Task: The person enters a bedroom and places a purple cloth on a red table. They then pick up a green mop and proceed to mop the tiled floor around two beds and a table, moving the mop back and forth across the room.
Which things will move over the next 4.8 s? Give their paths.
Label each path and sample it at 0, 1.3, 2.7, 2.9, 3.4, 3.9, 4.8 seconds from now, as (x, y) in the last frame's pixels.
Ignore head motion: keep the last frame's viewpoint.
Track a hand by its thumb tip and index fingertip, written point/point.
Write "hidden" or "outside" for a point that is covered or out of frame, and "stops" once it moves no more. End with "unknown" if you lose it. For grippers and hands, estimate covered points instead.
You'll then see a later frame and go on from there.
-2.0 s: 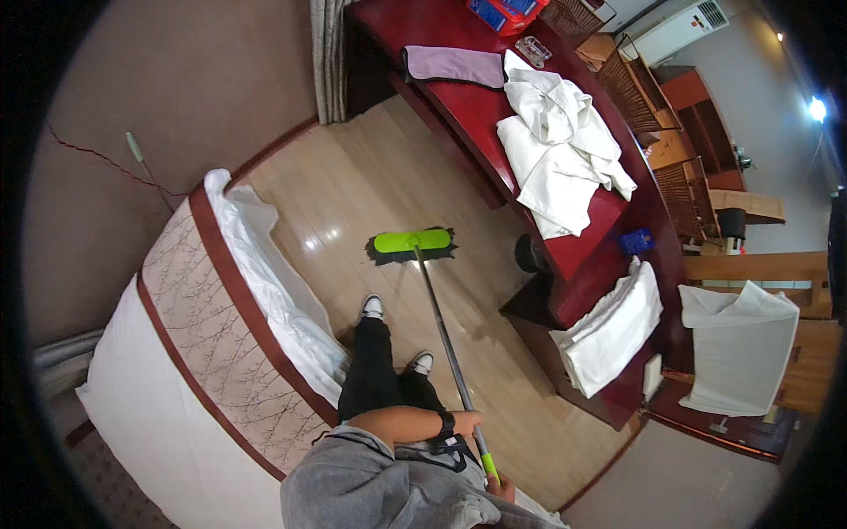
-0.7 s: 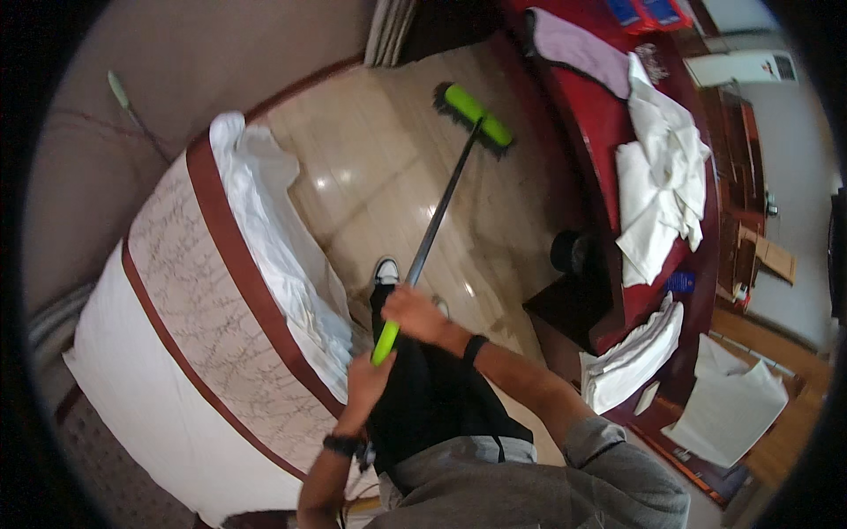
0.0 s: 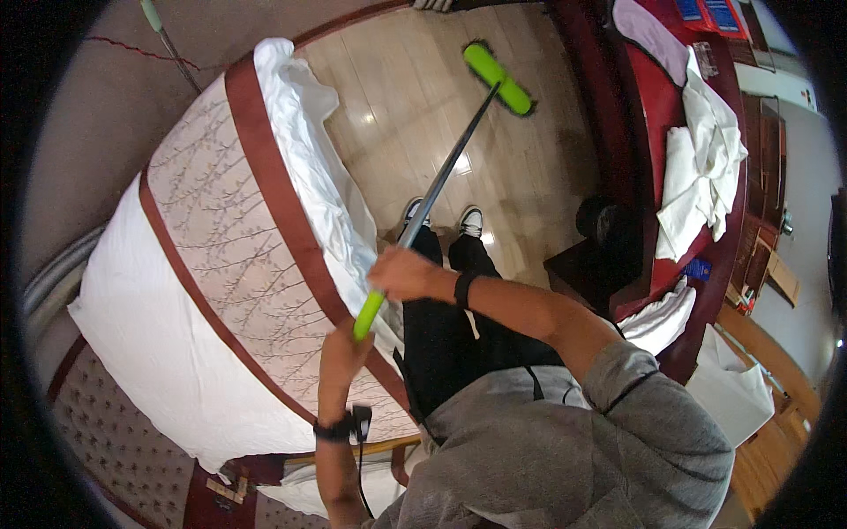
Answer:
green flat mop with metal handle: (439, 181) (451, 228) (545, 292) (484, 345) (557, 295) (564, 285) (474, 415)
left hand: (372, 333)/(361, 329) (357, 361)/(348, 343) (485, 377)/(478, 357) (420, 441)/(410, 427) (501, 376)/(495, 360) (504, 384)/(498, 364) (460, 495)/(448, 489)
right hand: (385, 293)/(384, 284) (378, 326)/(378, 313) (485, 337)/(484, 330) (423, 403)/(420, 394) (486, 332)/(486, 324) (503, 343)/(500, 334) (454, 459)/(449, 456)

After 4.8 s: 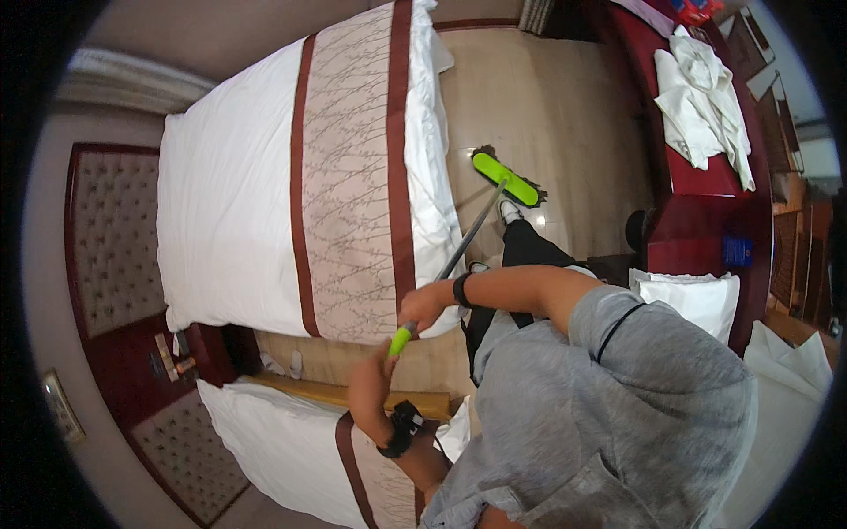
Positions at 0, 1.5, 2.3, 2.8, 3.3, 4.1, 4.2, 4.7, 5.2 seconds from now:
green flat mop with metal handle: (467, 239) (495, 271) (478, 276) (494, 252) (560, 288) (571, 300) (575, 275) (526, 142) (499, 191)
left hand: (398, 359)/(390, 342) (506, 423)/(491, 414) (480, 412)/(467, 410) (519, 325)/(506, 315) (544, 359)/(548, 350) outside outside (511, 198)/(505, 185) (484, 259)/(479, 265)
right hand: (419, 333)/(415, 328) (500, 389)/(495, 387) (476, 389)/(473, 383) (506, 300)/(499, 289) (600, 379)/(604, 367) (582, 388)/(583, 393) (584, 356)/(584, 366) (520, 196)/(518, 206) (518, 251)/(517, 227)

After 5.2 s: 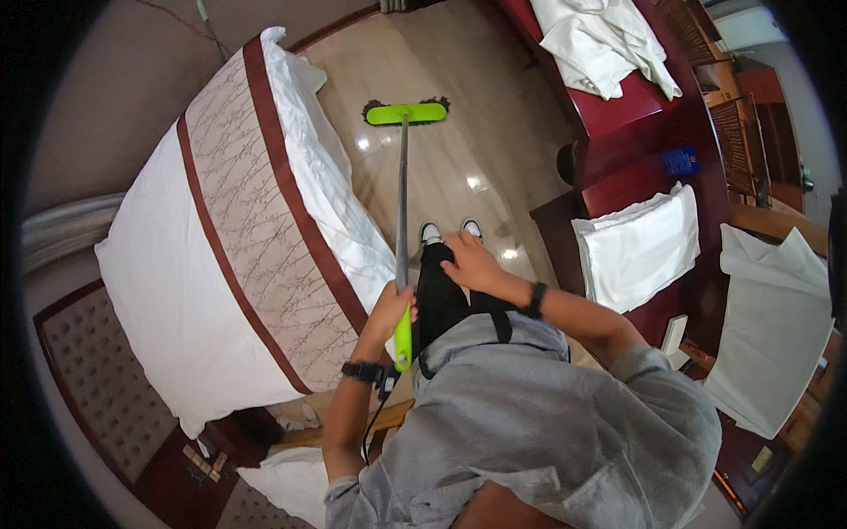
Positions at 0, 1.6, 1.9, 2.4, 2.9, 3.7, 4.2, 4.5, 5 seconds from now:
green flat mop with metal handle: (402, 212) (498, 212) (450, 254) (474, 215) (502, 165) (489, 288) (511, 307) (520, 381) (526, 374)
left hand: (413, 286)/(412, 291) (429, 299)/(420, 282) (393, 389)/(380, 371) (437, 340)/(424, 318) (459, 244)/(453, 237) (481, 405)/(467, 403) (507, 386)/(500, 383) (528, 458)/(516, 450) (561, 427)/(554, 426)
right hand: (442, 267)/(433, 243) (476, 241)/(472, 237) (435, 306)/(428, 300) (470, 260)/(463, 255) (470, 227)/(465, 211) (479, 377)/(469, 371) (496, 359)/(491, 355) (520, 429)/(514, 426) (555, 401)/(552, 397)

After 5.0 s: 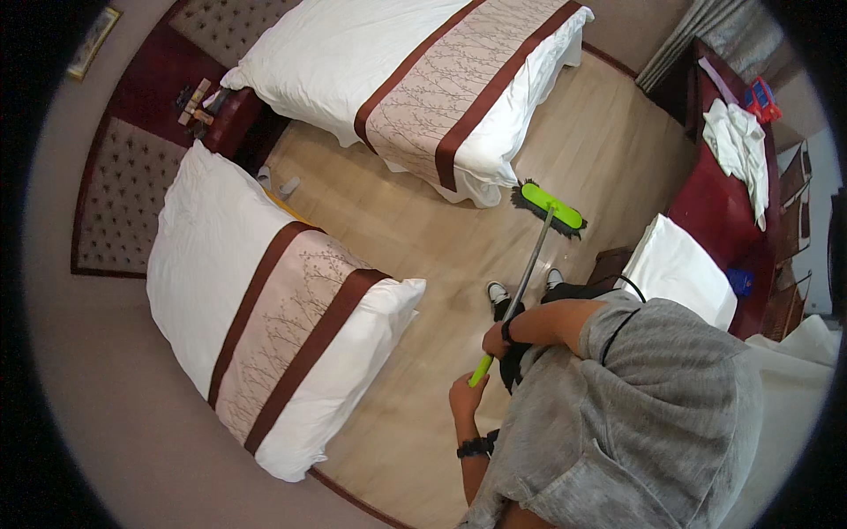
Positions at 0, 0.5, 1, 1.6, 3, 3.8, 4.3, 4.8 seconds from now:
green flat mop with metal handle: (527, 274) (571, 195) (538, 271) (523, 230) (492, 303) (497, 268) (455, 328) (561, 254)
left hand: (489, 372)/(477, 371) (542, 255)/(528, 257) (495, 402)/(483, 406) (466, 319)/(456, 326) (452, 422)/(435, 420) (456, 363)/(449, 352) (379, 424)/(369, 409) (510, 337)/(501, 327)
right hand: (501, 355)/(501, 351) (543, 244)/(540, 240) (499, 382)/(496, 383) (473, 305)/(469, 303) (461, 401)/(451, 398) (465, 342)/(463, 335) (409, 392)/(411, 384) (522, 307)/(521, 302)

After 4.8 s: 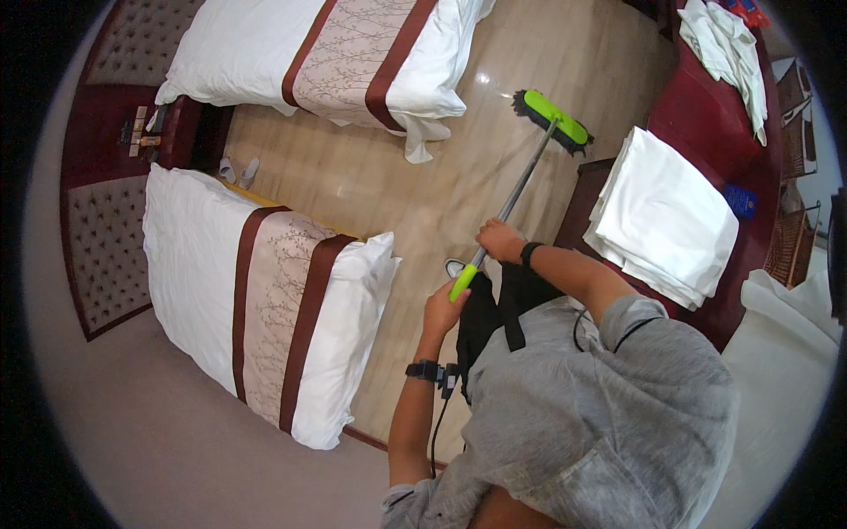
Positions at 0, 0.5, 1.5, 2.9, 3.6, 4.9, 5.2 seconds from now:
green flat mop with metal handle: (519, 188) (474, 257) (362, 193) (230, 142) (195, 124) (205, 138) (198, 145)
left hand: (469, 293)/(460, 282) (435, 384)/(421, 372) (415, 240)/(426, 239) (259, 148)/(266, 141) (215, 119)/(220, 115) (233, 130)/(237, 126) (221, 136)/(225, 131)
right hand: (488, 250)/(486, 245) (451, 326)/(444, 322) (404, 241)/(404, 220) (247, 156)/(254, 153) (215, 129)/(219, 130) (206, 131)/(209, 124) (207, 140)/(210, 132)

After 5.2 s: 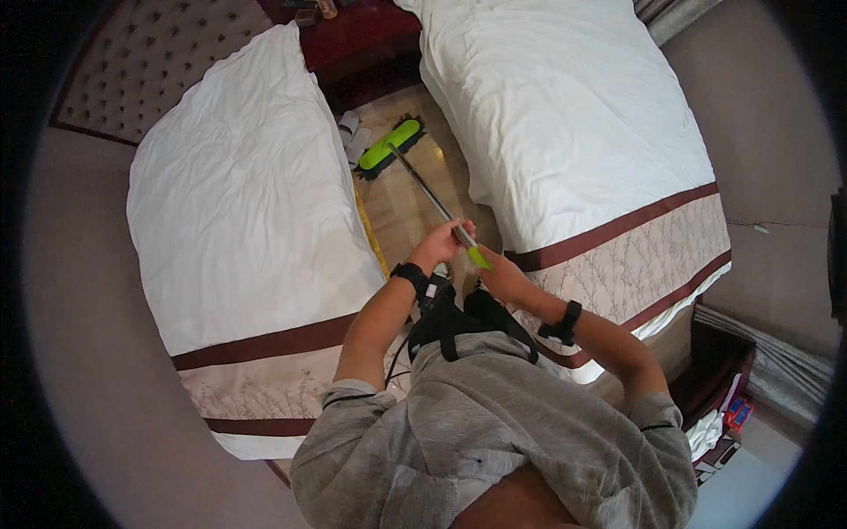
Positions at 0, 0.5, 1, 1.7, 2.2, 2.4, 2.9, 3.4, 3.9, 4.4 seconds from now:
green flat mop with metal handle: (429, 193) (464, 229) (418, 160) (498, 291) (472, 301) (443, 262) (479, 303) (546, 375) (497, 274) (480, 309)
left hand: (459, 219)/(467, 222) (499, 259)/(499, 261) (450, 205)/(459, 212) (526, 312)/(525, 315) (502, 312)/(506, 316) (484, 294)/(488, 304) (514, 334)/(513, 339) (552, 384)/(551, 385) (519, 311)/(522, 317) (487, 372)/(485, 375)
right hand: (482, 271)/(482, 247) (522, 335)/(524, 313) (449, 222)/(450, 213) (545, 371)/(545, 351) (544, 383)/(543, 371) (502, 348)/(502, 333) (534, 395)/(533, 383) (576, 454)/(572, 444) (517, 340)/(515, 328) (515, 367)/(502, 356)

